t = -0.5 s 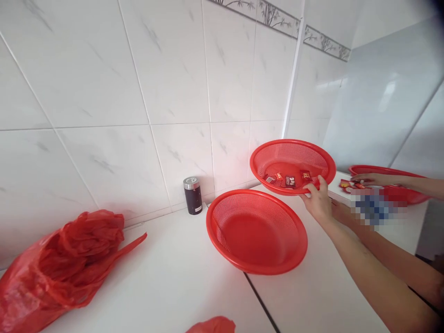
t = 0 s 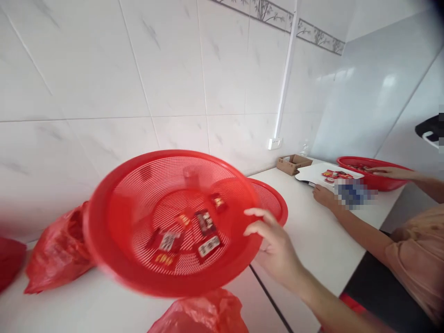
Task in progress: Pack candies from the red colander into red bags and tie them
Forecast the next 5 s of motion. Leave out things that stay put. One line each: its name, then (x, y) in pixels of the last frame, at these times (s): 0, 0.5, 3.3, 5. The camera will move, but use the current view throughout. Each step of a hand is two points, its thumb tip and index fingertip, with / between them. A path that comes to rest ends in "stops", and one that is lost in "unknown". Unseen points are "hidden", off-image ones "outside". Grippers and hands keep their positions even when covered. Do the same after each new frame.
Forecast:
red plastic colander: (173, 222) (197, 232) (228, 235) (228, 235)
handful of wrapped candies: (191, 236) (204, 251) (209, 216) hidden
right hand: (254, 241)/(246, 238) (240, 265)/(235, 261) (212, 221)/(208, 218) (203, 228)/(206, 221)

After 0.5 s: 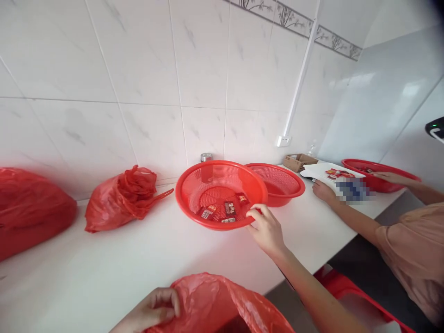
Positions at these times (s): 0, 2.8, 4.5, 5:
red plastic bag: (225, 307) (199, 253) (174, 246) (159, 240)
red plastic colander: (221, 194) (243, 202) stops
handful of wrapped candies: (223, 211) (224, 193) hidden hidden
left hand: (176, 316)/(176, 318) (135, 259)/(153, 237) (103, 208)/(115, 223) (88, 187)/(109, 193)
right hand: (251, 222)/(248, 219) (226, 196)/(223, 194) (237, 175)/(239, 172) (217, 165)/(213, 158)

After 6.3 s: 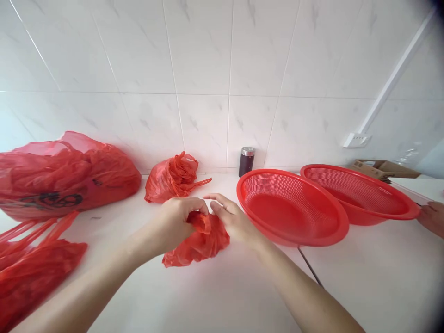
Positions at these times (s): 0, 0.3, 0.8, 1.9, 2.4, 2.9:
red plastic bag: (198, 240) (198, 250) (195, 247) (205, 244) (194, 247) (186, 240)
left hand: (189, 224)/(202, 226) (203, 211)/(212, 205) (167, 220)/(171, 232) (190, 220)/(187, 229) (180, 217)/(177, 227) (162, 212)/(164, 225)
right hand: (211, 200)/(201, 197) (212, 209)/(207, 215) (239, 230)/(239, 243) (224, 234)/(218, 232) (215, 247)/(218, 251) (213, 244)/(224, 246)

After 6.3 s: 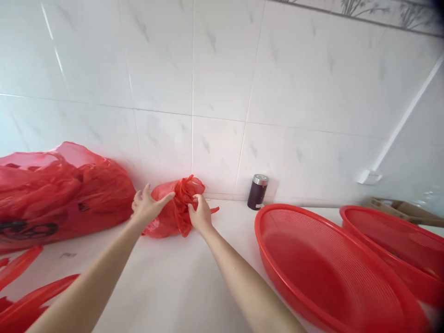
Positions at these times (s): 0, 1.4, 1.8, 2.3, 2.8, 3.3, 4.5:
red plastic bag: hidden (222, 240) (227, 243) (217, 243) (264, 225) (255, 310) (248, 295)
bunch of crumpled red bags: (186, 199) (223, 229) (224, 227) (215, 229) (222, 229) (233, 221) (233, 221)
right hand: (192, 203)/(193, 196) (249, 304)/(241, 289) (274, 291)/(266, 272) (219, 261)/(220, 239) (254, 255)/(250, 235) outside/(251, 315) outside/(262, 296)

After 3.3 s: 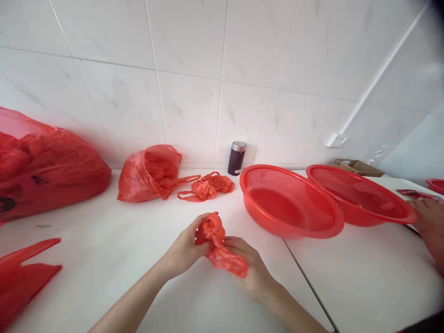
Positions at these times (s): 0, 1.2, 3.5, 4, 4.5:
red plastic colander: (358, 196) (358, 196) (372, 252) (298, 215) (298, 215)
red plastic bag: (219, 244) (213, 235) (212, 273) (229, 279) (247, 287)
handful of wrapped candies: hidden hidden (342, 240) (278, 211) (275, 212)
left hand: (215, 246)/(216, 218) (165, 213)/(162, 205) (172, 256)/(178, 243) unknown
right hand: (226, 262)/(217, 248) (244, 262)/(229, 237) (295, 232)/(289, 215) unknown

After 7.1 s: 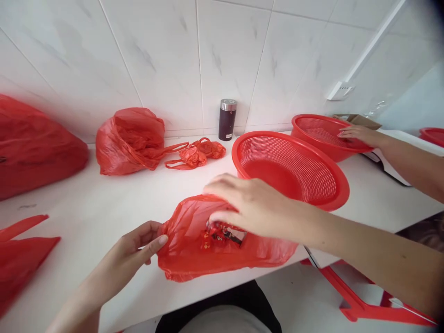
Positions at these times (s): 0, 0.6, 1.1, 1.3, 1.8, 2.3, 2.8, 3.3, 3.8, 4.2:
red plastic colander: (289, 172) (290, 168) (309, 166) stops
red plastic bag: (219, 240) (213, 238) (220, 243) (212, 223) (218, 206) (187, 193) (172, 239) (157, 226) (185, 212) (183, 211)
left hand: (167, 239)/(167, 242) (165, 232)/(162, 241) (158, 257)/(159, 257) (91, 190)/(99, 193) (106, 179)/(75, 178) (91, 46)/(106, 79) (205, 158)/(217, 149) (172, 130)/(176, 161) (168, 169)/(180, 166) (144, 180)/(157, 192)
right hand: (217, 208)/(209, 191) (277, 217)/(256, 199) (284, 233)/(274, 208) (308, 169)/(304, 170) (283, 94)/(289, 104) (248, 92)/(268, 100) (133, 103)/(159, 110) (168, 153)/(189, 153) (187, 147)/(178, 156) (210, 171)/(218, 182)

